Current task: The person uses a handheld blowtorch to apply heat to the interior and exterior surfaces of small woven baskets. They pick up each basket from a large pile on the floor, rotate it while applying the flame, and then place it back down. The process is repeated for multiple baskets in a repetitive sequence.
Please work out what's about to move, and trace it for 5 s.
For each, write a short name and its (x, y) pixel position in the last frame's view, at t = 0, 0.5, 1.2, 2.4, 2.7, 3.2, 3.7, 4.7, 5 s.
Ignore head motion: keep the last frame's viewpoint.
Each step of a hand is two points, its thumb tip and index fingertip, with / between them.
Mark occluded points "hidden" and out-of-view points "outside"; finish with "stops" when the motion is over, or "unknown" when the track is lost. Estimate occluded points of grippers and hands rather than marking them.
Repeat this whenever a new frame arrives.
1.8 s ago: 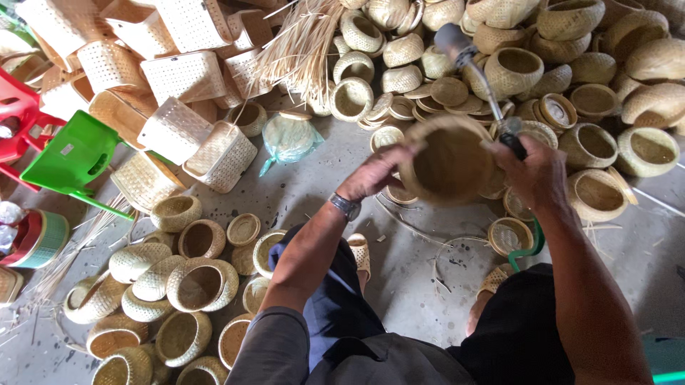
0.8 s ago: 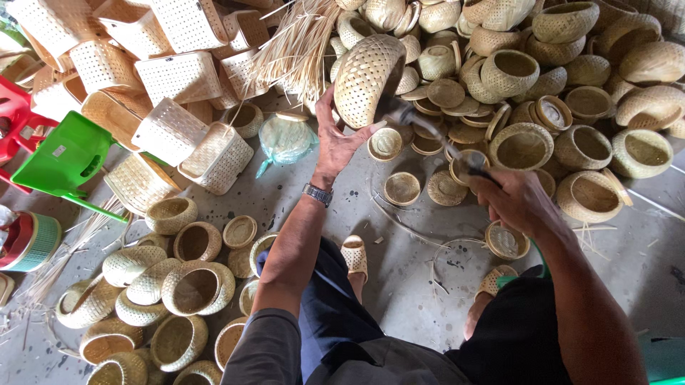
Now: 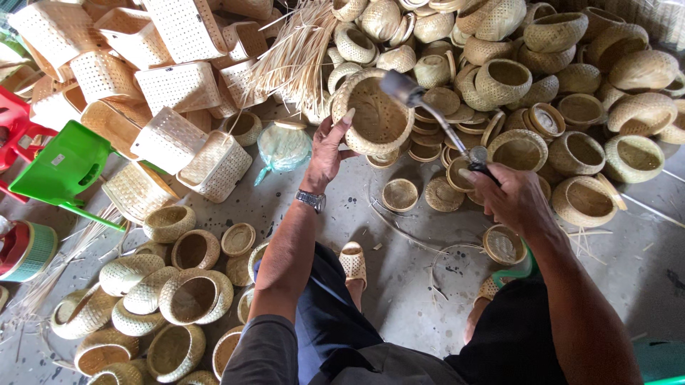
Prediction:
gas blowtorch with green hose: (464, 151) (504, 124) (517, 125) (475, 184) (478, 178) (473, 178) (458, 185) (482, 176) (460, 192)
small round woven basket: (372, 111) (388, 106) (446, 154) (343, 133) (339, 133) (346, 124) (349, 119) (357, 143) (353, 136)
left hand: (348, 118)/(351, 113) (353, 130)/(356, 108) (427, 206)/(436, 171) (305, 117)/(314, 117) (300, 117)/(311, 111) (310, 118)/(325, 113) (315, 121)/(329, 113) (336, 128)/(345, 136) (323, 130)/(334, 121)
right hand: (467, 175)/(471, 186) (481, 156)/(488, 173) (486, 150)/(493, 161) (487, 204)/(502, 225) (490, 199)/(502, 221) (484, 201)/(491, 219) (470, 202)/(488, 223) (493, 194)/(504, 215) (472, 206)/(492, 227)

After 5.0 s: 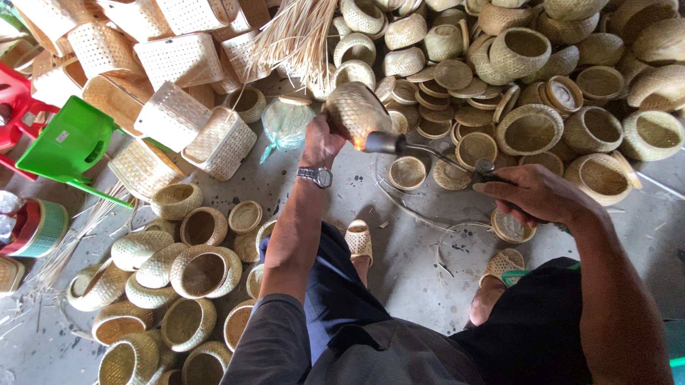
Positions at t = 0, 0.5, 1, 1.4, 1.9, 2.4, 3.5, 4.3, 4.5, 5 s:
gas blowtorch with green hose: (469, 171) (488, 155) (506, 152) (502, 150) (479, 160) (527, 132) (578, 162) (543, 179) (538, 177) (527, 176)
small round woven basket: (358, 114) (359, 119) (348, 119) (356, 100) (350, 107) (206, 204) hidden hidden hidden hidden
left hand: (326, 108)/(338, 98) (323, 101)/(335, 97) (310, 101)/(328, 95) (320, 93)/(337, 87) (323, 110)/(327, 105) (227, 205)/(212, 193) (256, 206)/(225, 185) (375, 192)/(379, 167) stops
right hand: (481, 186)/(501, 207) (501, 172)/(511, 192) (518, 168)/(527, 192) (511, 168)/(513, 187) (489, 180)/(503, 200) (535, 161)/(543, 180) (569, 191)/(578, 191) (529, 193)/(532, 202) (522, 192)/(525, 203) (510, 189)/(513, 200)

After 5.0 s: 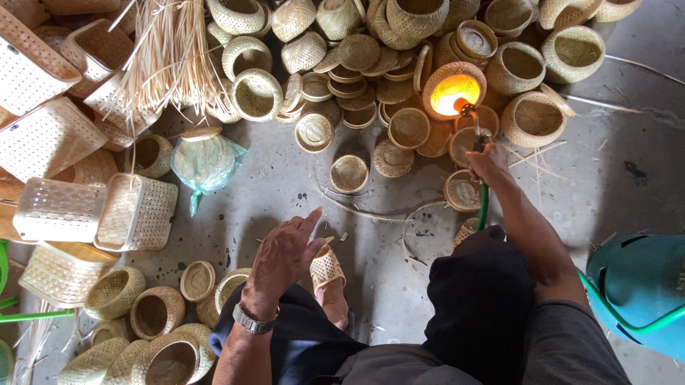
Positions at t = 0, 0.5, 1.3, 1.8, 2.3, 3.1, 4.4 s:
gas blowtorch with green hose: (477, 133) (476, 147) (556, 110) (612, 102) (604, 109) (502, 118) (452, 142)
small round woven basket: (454, 91) (454, 91) (454, 91) (459, 79) (455, 89) (318, 111) (264, 118)
left hand: (324, 241)/(318, 208) (329, 241)/(322, 207) (398, 221)/(401, 201) (450, 71)/(449, 88) (451, 68)/(443, 78) (283, 105)/(287, 95) (210, 123)/(230, 106)
right hand: (465, 151)/(471, 162) (468, 162)/(475, 172) (534, 136)/(537, 146) (585, 132)/(585, 139) (584, 141)/(581, 147) (523, 149)/(537, 165) (475, 174)/(492, 187)

